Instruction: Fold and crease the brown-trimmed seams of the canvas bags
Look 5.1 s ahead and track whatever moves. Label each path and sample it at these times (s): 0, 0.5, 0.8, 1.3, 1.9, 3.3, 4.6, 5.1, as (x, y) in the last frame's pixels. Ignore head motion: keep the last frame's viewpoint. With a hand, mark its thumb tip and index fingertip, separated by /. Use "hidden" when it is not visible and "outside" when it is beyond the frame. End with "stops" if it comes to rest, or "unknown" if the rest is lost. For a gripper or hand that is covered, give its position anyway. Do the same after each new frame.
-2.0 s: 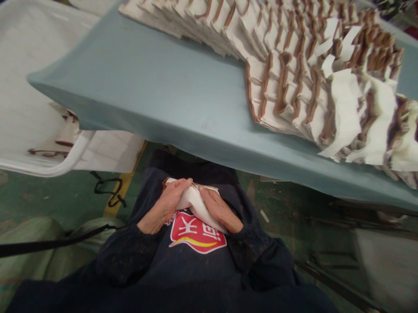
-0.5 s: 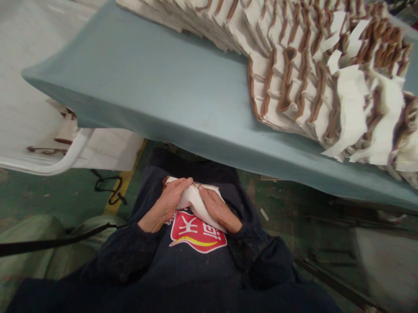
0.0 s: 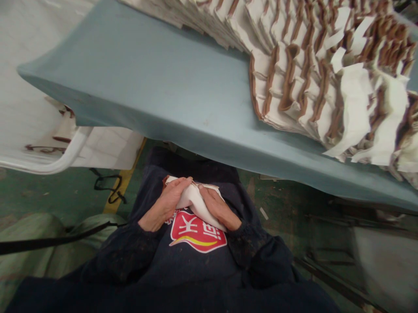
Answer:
brown-trimmed canvas bag: (195, 200) (195, 200) (195, 200) (195, 200) (194, 200) (201, 199) (201, 213) (188, 213)
left hand: (196, 179)/(190, 186) (196, 179)/(190, 186) (196, 179)/(190, 187) (196, 179)/(191, 186) (196, 180)/(189, 187) (201, 179)/(192, 188) (201, 197)/(190, 210) (191, 185)/(174, 201)
right hand: (198, 183)/(192, 195) (198, 184)/(192, 194) (199, 184)/(192, 195) (198, 184)/(192, 195) (196, 187)/(190, 199) (204, 180)/(203, 197) (194, 198)/(202, 210) (179, 200)/(187, 213)

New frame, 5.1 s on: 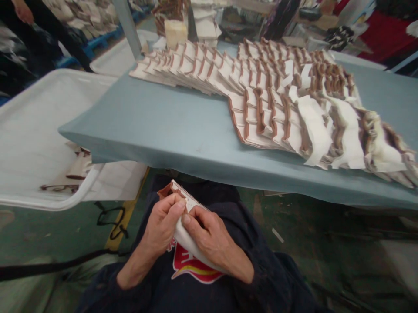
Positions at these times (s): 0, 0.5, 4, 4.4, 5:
brown-trimmed canvas bag: (188, 230) (189, 229) hidden (188, 153) (211, 209)
white paper strip: (287, 76) (287, 76) hidden (231, 70) (201, 169)
left hand: (189, 203)/(176, 219) (187, 191)/(177, 207) unknown
right hand: (180, 218)/(189, 232) (180, 205)/(189, 220) (277, 48)/(281, 50) (254, 11)/(259, 39) (215, 164)/(227, 178)

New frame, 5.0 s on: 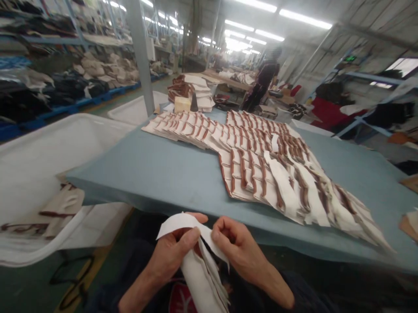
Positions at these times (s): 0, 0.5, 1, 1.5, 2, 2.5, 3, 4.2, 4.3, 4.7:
brown-trimmed canvas bag: (201, 278) (199, 288) (196, 306) outside (195, 308) outside outside outside outside (197, 299)
white paper strip: (195, 225) (205, 246) (191, 269) (186, 269) (210, 254) (207, 272) (209, 283) (206, 273) (208, 264) (213, 268)
left hand: (202, 226)/(203, 220) (205, 240)/(204, 246) (201, 259)/(208, 261) (200, 267)/(202, 274) (202, 267)/(202, 264) (204, 269)/(192, 301) (196, 272)/(185, 293) (203, 288)/(202, 277) (204, 287)/(200, 266) (200, 276)/(197, 289)
right hand: (207, 230)/(216, 242) (215, 247)/(220, 258) (216, 265)/(212, 257) (193, 269)/(193, 277) (207, 244)/(209, 253) (203, 269)/(206, 279) (198, 295)/(201, 262) (203, 259)/(197, 260) (206, 253)/(200, 257) (213, 262)/(210, 273)

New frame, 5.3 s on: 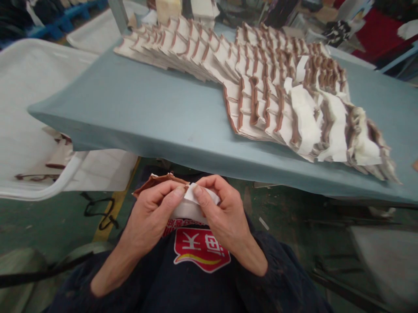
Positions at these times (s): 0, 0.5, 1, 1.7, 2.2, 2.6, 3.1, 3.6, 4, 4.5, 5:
brown-trimmed canvas bag: (184, 207) (178, 203) (174, 201) (176, 200) (175, 202) (176, 214) (170, 238) (167, 245) (169, 246) (171, 239) (168, 241)
white paper strip: (199, 195) (194, 192) (190, 190) (190, 193) (187, 201) (182, 210) (188, 237) (185, 276) (184, 281) (181, 271) (182, 274)
left hand: (184, 189)/(191, 202) (179, 185)/(187, 196) (177, 182)/(181, 191) (180, 190)/(183, 195) (177, 198)/(182, 200) (173, 196)/(171, 202) (169, 200)/(177, 204) (160, 220)/(174, 233) (174, 228)/(164, 239) (173, 217)/(158, 236) (163, 213)/(173, 223)
right hand: (194, 188)/(194, 194) (189, 183)/(188, 189) (183, 180)/(183, 184) (184, 185)/(185, 191) (183, 186)/(185, 196) (174, 178)/(181, 196) (203, 180)/(211, 184) (153, 245)/(196, 212) (161, 238)/(209, 226) (179, 219)/(197, 232) (180, 219)/(204, 222)

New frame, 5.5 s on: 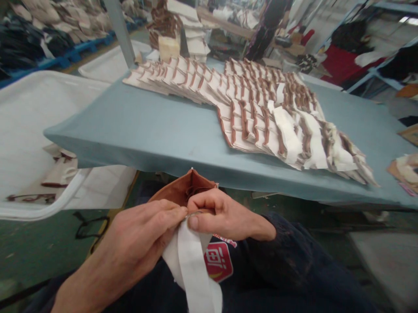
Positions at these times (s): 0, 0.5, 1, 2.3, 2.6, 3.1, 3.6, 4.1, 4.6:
brown-trimmed canvas bag: (185, 239) (191, 238) (190, 237) (177, 250) (178, 248) (178, 253) (192, 246) (185, 236) (207, 220)
white paper strip: (195, 269) (204, 265) (204, 276) (192, 289) (190, 277) (193, 285) (208, 278) (174, 241) (170, 214)
left hand: (172, 223)/(190, 222) (172, 217)/(198, 211) (180, 208)/(168, 241) (178, 234)/(150, 264) (178, 218)/(157, 244) (177, 233)/(160, 266) (184, 230)/(170, 260) (148, 192)/(133, 221) (198, 201)/(200, 190)
right hand: (179, 229)/(204, 226) (193, 204)/(208, 225) (195, 248)/(207, 234) (185, 240)/(191, 244) (192, 221)/(198, 234) (185, 240)/(192, 242) (191, 236)/(197, 232) (211, 206)/(215, 207) (206, 201)/(219, 208)

